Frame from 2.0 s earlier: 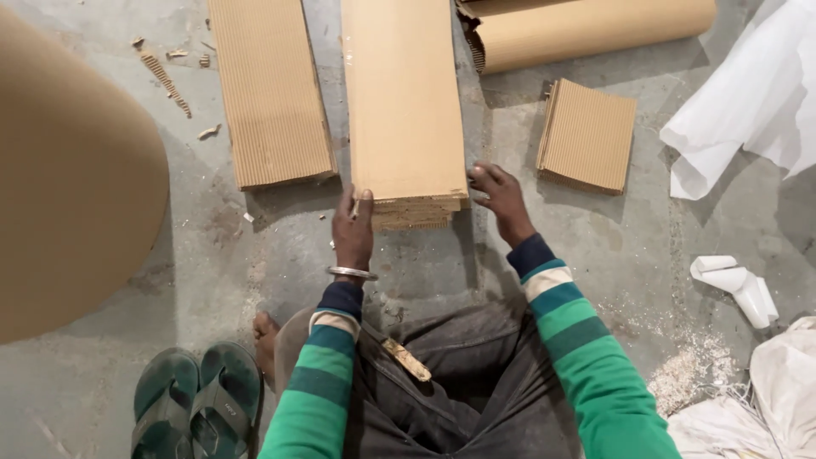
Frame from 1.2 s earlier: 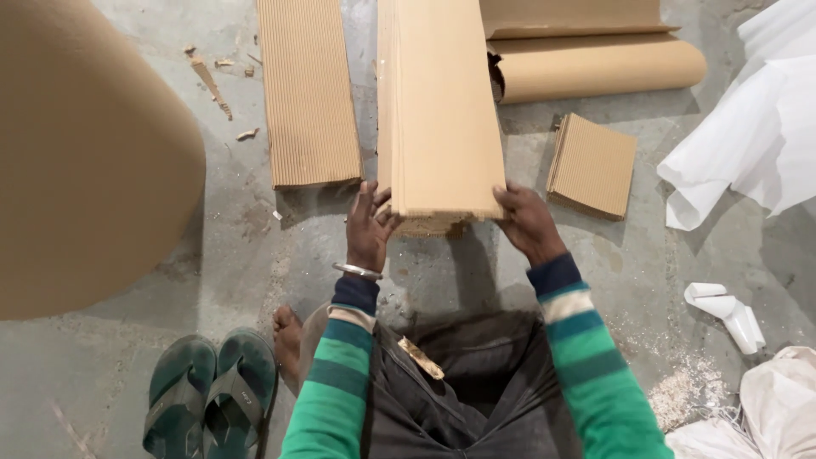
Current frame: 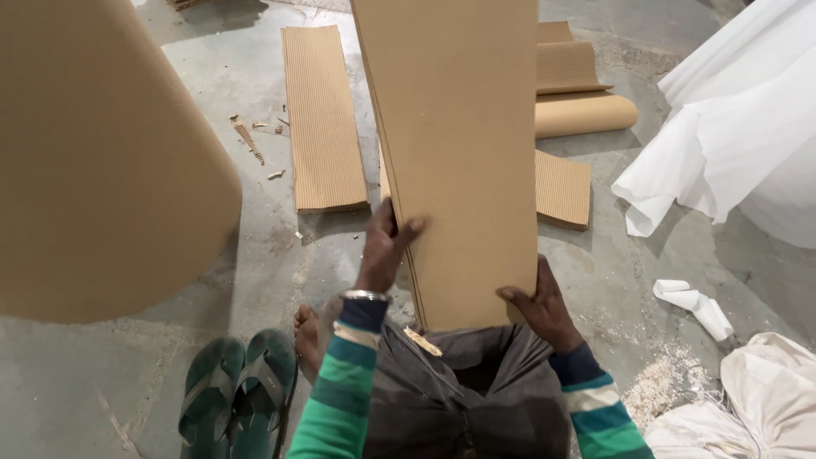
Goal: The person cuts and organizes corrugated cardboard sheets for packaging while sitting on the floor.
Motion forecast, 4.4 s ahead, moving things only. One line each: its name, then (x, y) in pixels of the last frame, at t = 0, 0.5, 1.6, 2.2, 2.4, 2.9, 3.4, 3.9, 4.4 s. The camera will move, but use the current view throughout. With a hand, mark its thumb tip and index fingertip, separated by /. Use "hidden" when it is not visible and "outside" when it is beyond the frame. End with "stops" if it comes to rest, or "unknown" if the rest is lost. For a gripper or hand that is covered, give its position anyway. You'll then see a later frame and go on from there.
bundle of long cardboard sheets: (456, 134) (435, 120) (470, 120) (376, 127) (221, 145) (119, 155) (115, 157) (137, 136) (158, 153)
single shorter corrugated sheet: (323, 115) (323, 115) (323, 115) (323, 115) (323, 115) (323, 115) (333, 127) (366, 182) (385, 239)
left hand: (420, 220)/(411, 194) (409, 215)/(400, 200) (421, 252)/(394, 216) (339, 229)/(324, 210) (254, 250)/(239, 254) (222, 273)/(203, 268) (227, 271)/(208, 270) (231, 264)/(211, 258) (233, 270)/(207, 261)
right hand: (502, 290)/(512, 259) (464, 227)/(479, 192) (455, 249)/(477, 220) (410, 235)/(433, 189) (393, 210)/(403, 175) (354, 210)/(373, 194) (356, 187)/(373, 172) (436, 269)/(433, 231) (440, 279)/(446, 261)

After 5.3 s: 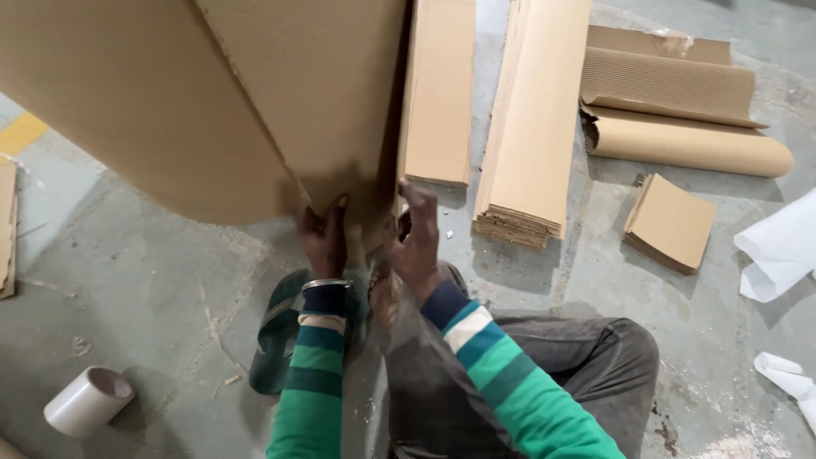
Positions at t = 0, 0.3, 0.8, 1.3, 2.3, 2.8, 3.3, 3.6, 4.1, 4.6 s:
bundle of long cardboard sheets: (319, 89) (300, 88) (299, 85) (321, 113) (363, 95) (370, 82) (382, 85) (372, 85) (375, 86) (391, 96)
single shorter corrugated sheet: (403, 102) (392, 98) (390, 94) (400, 119) (378, 100) (379, 88) (388, 91) hidden hidden hidden
left hand: (341, 201)/(326, 188) (346, 197)/(338, 190) (354, 201)/(346, 191) (359, 199)/(351, 192) (358, 198)/(348, 185) (353, 197)/(342, 184) (351, 195)/(334, 177) (347, 199)/(324, 179) (344, 202)/(321, 180) (352, 205)/(336, 190)
right hand: (390, 211)/(402, 183) (362, 240)/(366, 217) (360, 244)/(363, 217) (405, 172)/(426, 121) (402, 172)/(423, 116) (411, 164)/(403, 129) (416, 175)/(416, 134) (415, 187)/(415, 145) (411, 193)/(414, 152) (414, 198)/(419, 157)

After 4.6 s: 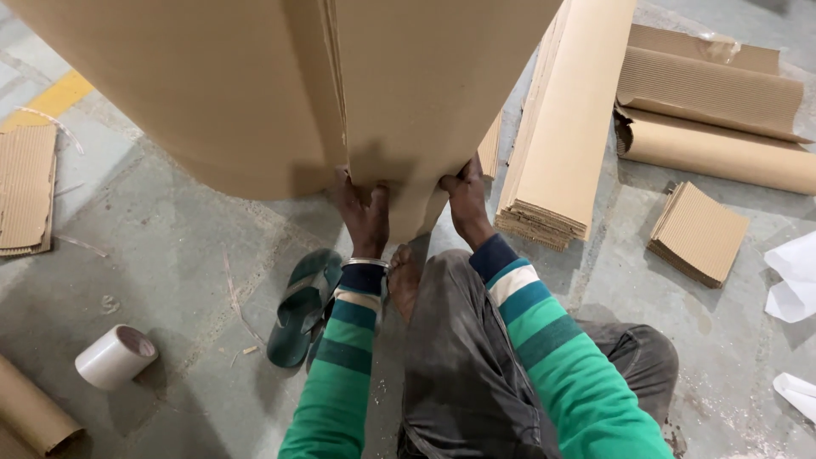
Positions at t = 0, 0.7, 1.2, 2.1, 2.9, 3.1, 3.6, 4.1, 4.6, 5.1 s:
bundle of long cardboard sheets: (427, 77) (443, 93) (497, 103) (520, 236) (427, 251) (407, 251) (420, 253) (414, 253) (393, 253) (387, 248)
left hand: (380, 186)/(365, 170) (378, 192)/(376, 178) (427, 180)/(405, 170) (457, 233)/(442, 216) (458, 266)/(464, 229) (492, 262)/(496, 245) (493, 260)/(490, 260) (495, 259)/(492, 259) (480, 263)/(479, 266) (493, 268)/(495, 256)
right hand: (441, 183)/(450, 142) (447, 188)/(462, 145) (463, 190)/(472, 164) (595, 238)/(637, 208) (509, 275)/(513, 254) (498, 270)/(500, 253) (507, 277)/(504, 256) (516, 278)/(510, 259) stops

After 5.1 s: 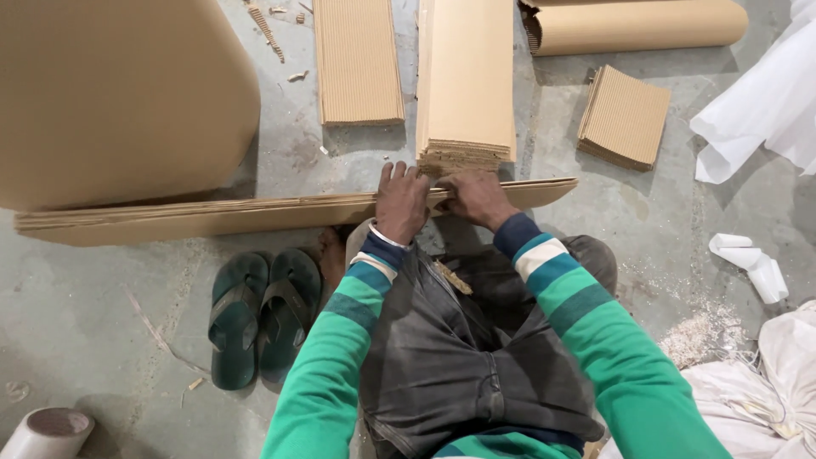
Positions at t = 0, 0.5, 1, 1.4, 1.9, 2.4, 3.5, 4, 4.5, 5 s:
knife with pale handle: (449, 275) (449, 275) (452, 278) (491, 270) (461, 205) (455, 208) (455, 222) (449, 210) (444, 189) (442, 209)
left hand: (423, 203)/(422, 190) (420, 197)/(416, 195) (427, 209)/(419, 196) (426, 211)/(418, 195) (430, 220)/(418, 199) (434, 217)/(420, 198) (423, 201)/(417, 193) (423, 203)/(415, 193) (419, 200)/(418, 193) (423, 208)/(415, 196)
right hand: (446, 203)/(441, 181) (448, 209)/(447, 181) (455, 285)/(459, 262) (500, 295)/(495, 293) (460, 234)/(468, 221) (451, 235)/(463, 215) (453, 249)/(467, 226) (451, 243)/(462, 212) (445, 228)/(454, 199) (442, 239)/(450, 216)

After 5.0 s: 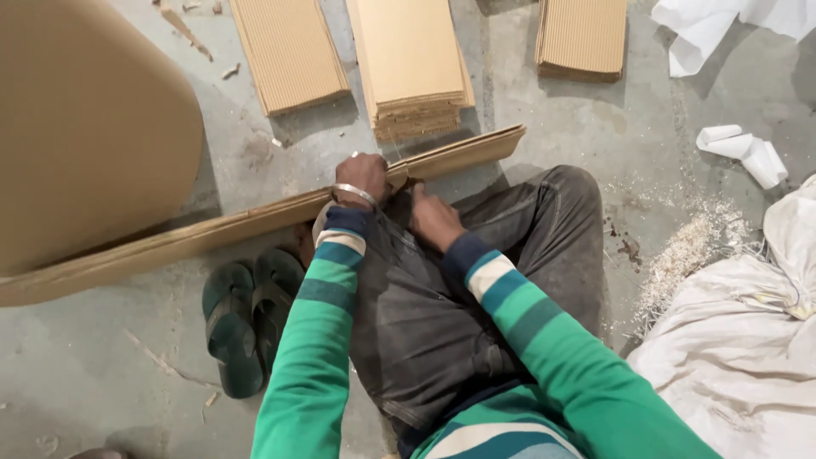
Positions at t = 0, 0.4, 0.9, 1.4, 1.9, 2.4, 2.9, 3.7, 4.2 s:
knife with pale handle: (409, 182) (417, 194) (412, 194) (404, 173) (414, 203) (410, 198) (410, 202) (415, 217) (419, 229)
left hand: (391, 186)/(381, 175) (388, 177)/(381, 174) (394, 183)/(379, 175) (385, 177)/(378, 171) (390, 186)/(379, 180) (386, 185)/(378, 177) (387, 189)/(379, 182) (384, 185)/(377, 180) (392, 205)/(372, 182)
right hand: (417, 212)/(421, 186) (429, 232)/(433, 200) (421, 225)/(426, 205) (412, 203)/(415, 182) (427, 230)/(428, 212) (418, 227)/(420, 222) (420, 228)/(422, 215) (407, 207)/(416, 180) (403, 177)/(406, 150)

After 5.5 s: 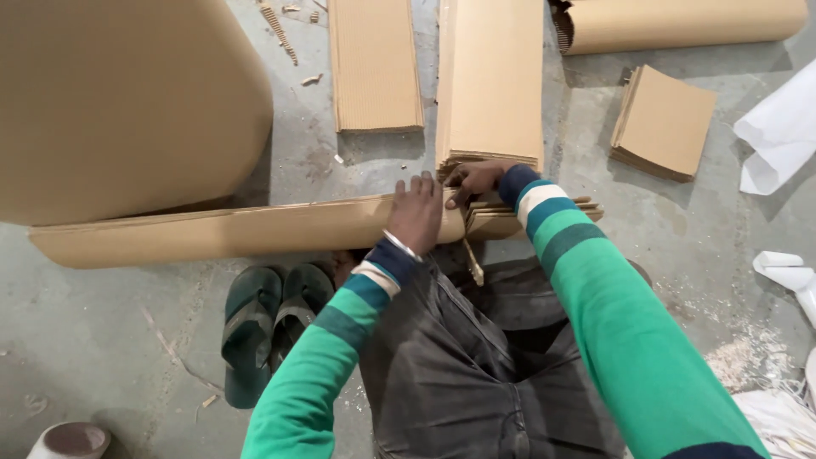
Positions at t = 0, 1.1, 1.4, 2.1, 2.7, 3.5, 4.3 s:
bundle of long cardboard sheets: (306, 227) (313, 229) (312, 229) (325, 221) stops
knife with pale handle: (472, 259) (472, 259) (472, 259) (482, 229) (483, 241) (477, 236) (475, 231)
left hand: (432, 216)/(435, 186) (441, 202)/(432, 195) (439, 205)/(438, 203) (452, 207)/(447, 199) (452, 224)/(447, 207) (465, 224)/(451, 205) (460, 219)/(448, 203)
right hand: (448, 207)/(446, 191) (454, 203)/(441, 202) (454, 190)/(450, 170) (482, 233)/(486, 230) (485, 265)/(493, 250) (479, 265)/(483, 247) (481, 261)/(484, 241)

